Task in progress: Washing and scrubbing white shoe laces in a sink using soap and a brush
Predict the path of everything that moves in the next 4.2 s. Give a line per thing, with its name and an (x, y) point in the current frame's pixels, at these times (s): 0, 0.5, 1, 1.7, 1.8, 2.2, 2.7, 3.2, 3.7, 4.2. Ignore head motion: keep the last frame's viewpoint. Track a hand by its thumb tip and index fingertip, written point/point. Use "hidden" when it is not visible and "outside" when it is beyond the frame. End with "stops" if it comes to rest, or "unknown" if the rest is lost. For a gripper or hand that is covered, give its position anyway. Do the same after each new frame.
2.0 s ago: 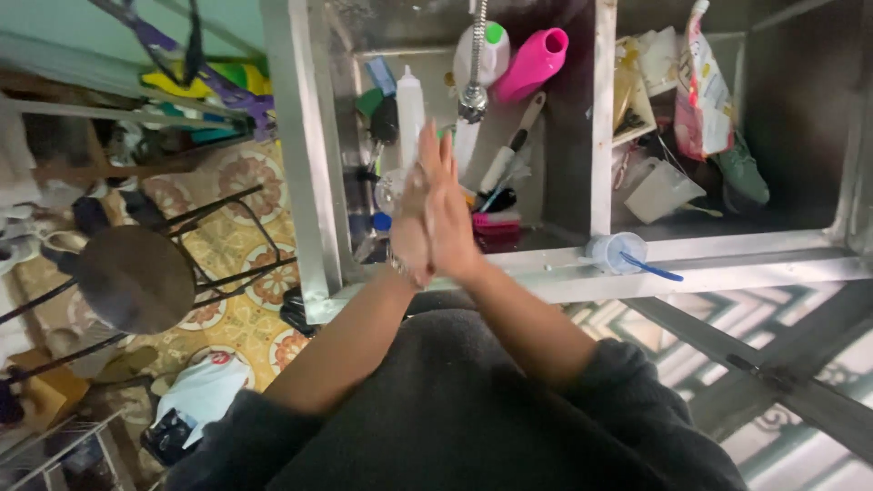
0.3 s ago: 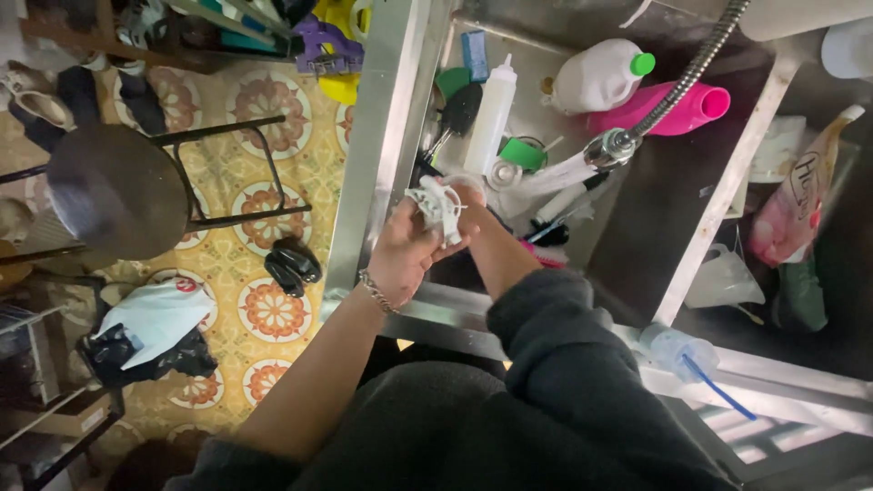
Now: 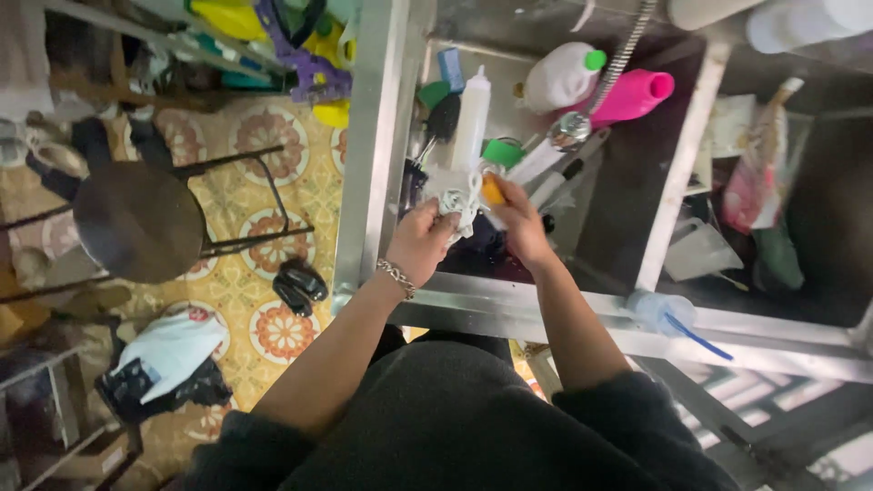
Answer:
white shoelaces: (461, 205) (530, 237) (533, 236) (536, 234) (533, 231) (522, 221) (525, 230) (512, 238) (516, 243) (522, 240)
orange scrub brush: (492, 190) (558, 247) (547, 253) (592, 224) (542, 259) (591, 247) (588, 251) (561, 275) (556, 286) (571, 293)
left hand: (457, 212)/(454, 223) (546, 248)/(535, 238) (552, 244)/(550, 217) (530, 248)/(535, 218) (529, 250)/(534, 213) (520, 251)/(515, 198) (521, 265)/(538, 228) (533, 264)/(546, 226) (549, 259)/(560, 220) (538, 254)/(556, 212)
right hand: (496, 210)/(491, 179) (594, 210)/(576, 232) (597, 206)/(583, 238) (619, 198)/(603, 226) (595, 208)/(577, 239) (631, 217)/(605, 247) (633, 218)/(606, 244) (622, 235)/(596, 266) (621, 242)/(595, 265) (630, 254)/(602, 276)

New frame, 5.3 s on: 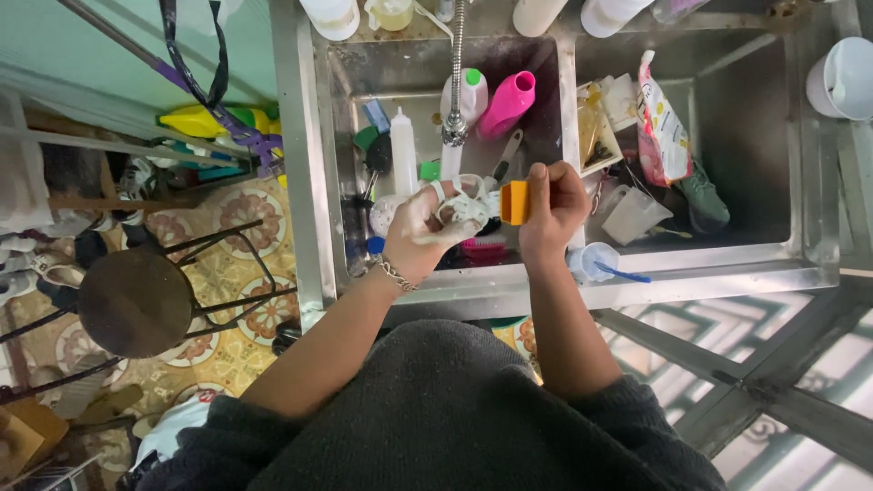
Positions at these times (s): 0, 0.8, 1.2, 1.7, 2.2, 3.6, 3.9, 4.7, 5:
white shoelaces: (461, 207) (428, 220) (450, 222) (449, 226) (456, 225) (457, 149) (454, 137) (479, 155) (475, 169)
orange scrub brush: (511, 203) (456, 229) (480, 210) (481, 216) (483, 220) hidden hidden hidden hidden
left hand: (476, 219)/(467, 187) (452, 212)/(447, 230) (450, 219)/(451, 231) (462, 224)/(458, 213) (457, 223)/(456, 216) (461, 166)/(455, 139) (450, 136)/(448, 122) (492, 154)/(502, 141) (476, 153)/(477, 156)
right hand: (540, 167)/(530, 191) (489, 186)/(491, 207) (497, 182)/(497, 205) (493, 189)/(496, 212) (506, 189)/(506, 213) (466, 158)/(469, 136) (469, 141)/(467, 128) (501, 146)/(485, 138) (494, 146)/(480, 148)

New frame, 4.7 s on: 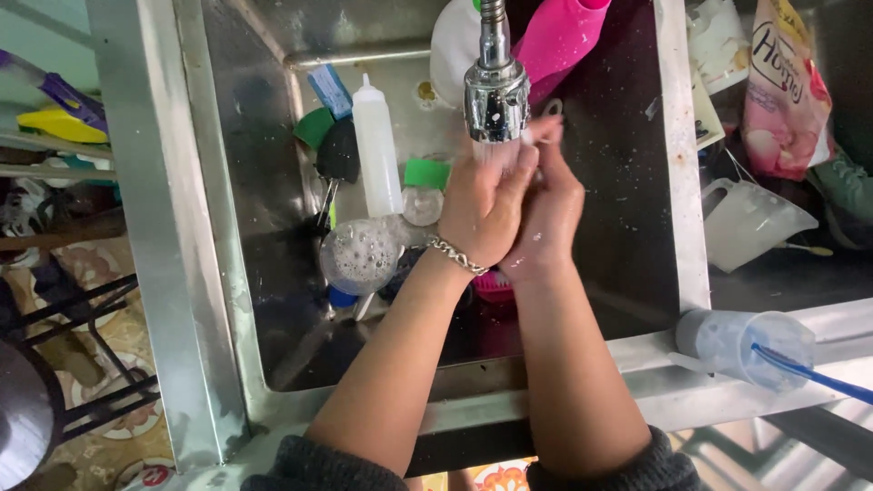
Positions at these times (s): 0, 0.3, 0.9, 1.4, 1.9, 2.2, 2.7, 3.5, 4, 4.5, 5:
white shoelaces: (510, 153) (500, 178) (489, 188) (475, 161) (479, 161) (500, 174) (516, 185) (492, 163) (507, 172) (468, 159) (440, 159)
left hand: (542, 150)/(558, 122) (501, 148)/(504, 154) (460, 128)/(472, 130) (450, 97)/(484, 127) (463, 117)/(496, 126) (472, 128)/(483, 129) (485, 151)/(499, 133) (454, 116)/(485, 107) (509, 177)/(511, 127) (466, 142)/(453, 145) (418, 135)/(424, 117)
right hand: (551, 132)/(517, 120) (534, 134)/(505, 139) (509, 131)/(498, 177) (506, 147)/(483, 128) (498, 145)/(496, 185) (512, 157)/(533, 167) (590, 114)/(551, 114) (536, 120)/(520, 93) (529, 121)/(497, 132) (488, 158)/(454, 144) (491, 162)/(448, 144)

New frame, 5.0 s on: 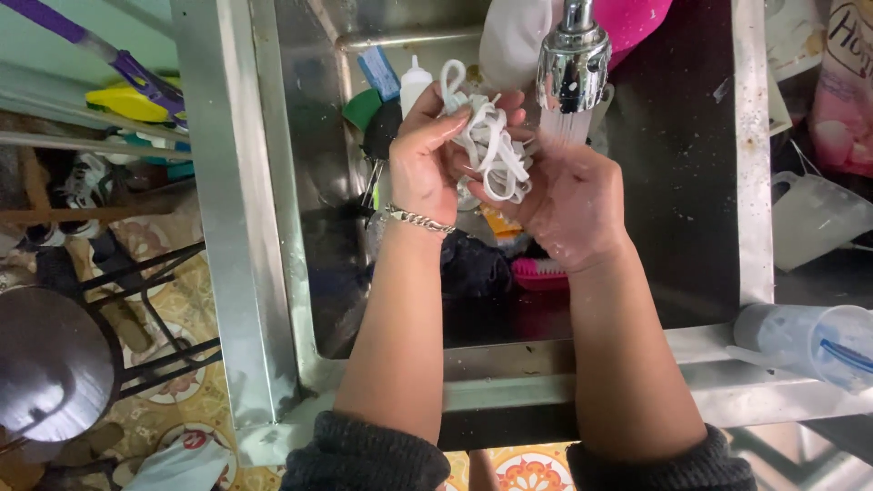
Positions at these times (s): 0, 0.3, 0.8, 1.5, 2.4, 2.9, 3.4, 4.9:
white shoelaces: (488, 139) (499, 122) (499, 111) (446, 85) (451, 123) (513, 176) (526, 183) (522, 213)
orange scrub brush: (501, 222) (501, 222) (501, 222) hidden (525, 196) (556, 236) (502, 277) (549, 277)
left hand: (468, 113)/(475, 96) (473, 122)/(473, 65) (520, 119)/(509, 81) (424, 121)/(414, 55) (430, 107)/(460, 93) (534, 183)/(533, 180) (554, 198)/(557, 203) (519, 182)/(530, 191)
right hand: (541, 143)/(496, 125) (557, 138)/(532, 116) (535, 162)/(523, 149) (495, 242)/(495, 229) (596, 193)/(545, 171) (625, 184)/(615, 187) (565, 189)/(572, 188) (565, 216)/(564, 236)

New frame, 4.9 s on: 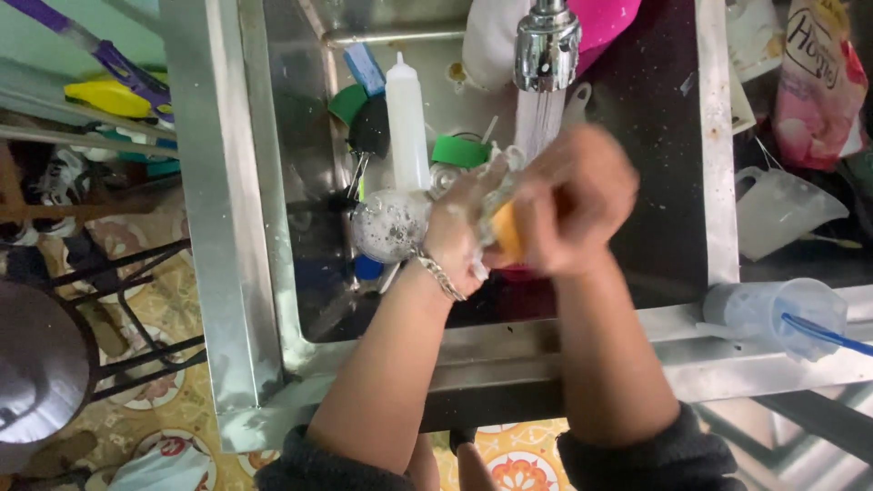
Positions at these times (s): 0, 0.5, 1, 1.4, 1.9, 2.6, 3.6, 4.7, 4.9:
white shoelaces: (494, 198) (513, 200) (477, 181) (488, 168) (493, 158) (500, 140) (501, 138) (515, 153) (518, 155)
orange scrub brush: (506, 229) (553, 190) (447, 273) (556, 147) hidden hidden hidden hidden hidden
left hand: (490, 168)/(501, 177) (516, 186)/(528, 202) (491, 175)/(504, 174) (488, 139)/(503, 154) (515, 145)/(508, 138) (487, 140)/(464, 92) (466, 85)/(500, 102) (495, 116)/(519, 114) (485, 108)/(518, 119)
right hand: (527, 184)/(527, 204) (569, 151)/(562, 174) (472, 207)/(487, 232) (545, 138)/(561, 130) (541, 113)/(502, 130) (500, 131)/(486, 124) (487, 155)/(505, 135) (526, 102)/(509, 111) (515, 105)/(504, 115)

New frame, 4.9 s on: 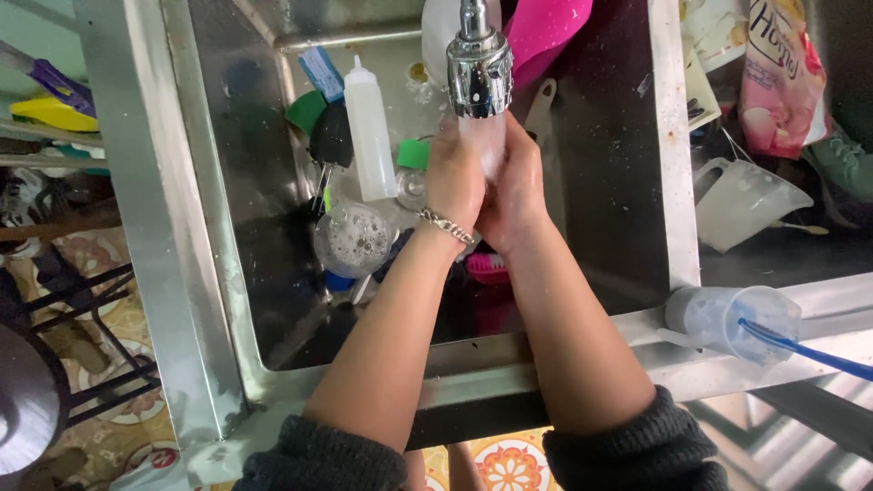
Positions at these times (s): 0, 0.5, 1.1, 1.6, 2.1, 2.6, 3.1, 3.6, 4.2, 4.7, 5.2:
white shoelaces: (491, 164) (431, 153) (444, 172) (460, 150) (472, 169) (396, 236) (380, 242) (350, 253) (422, 338) (521, 202) (583, 116)
left hand: (455, 116)/(491, 124) (501, 134)/(448, 88) (407, 115)/(374, 113) (438, 97)/(470, 98) (456, 95)/(475, 112) (397, 206)/(400, 219) (294, 248)/(316, 299) (206, 221)/(356, 204) (309, 443)/(447, 337) outside outside
right hand: (484, 114)/(473, 126) (512, 98)/(471, 109) (551, 91)/(469, 119) (525, 102)/(478, 121) (510, 133)/(467, 128) (528, 41)/(525, 28) outside outside (384, 330)/(362, 304) (544, 129)/(571, 152) (536, 127)/(551, 129)

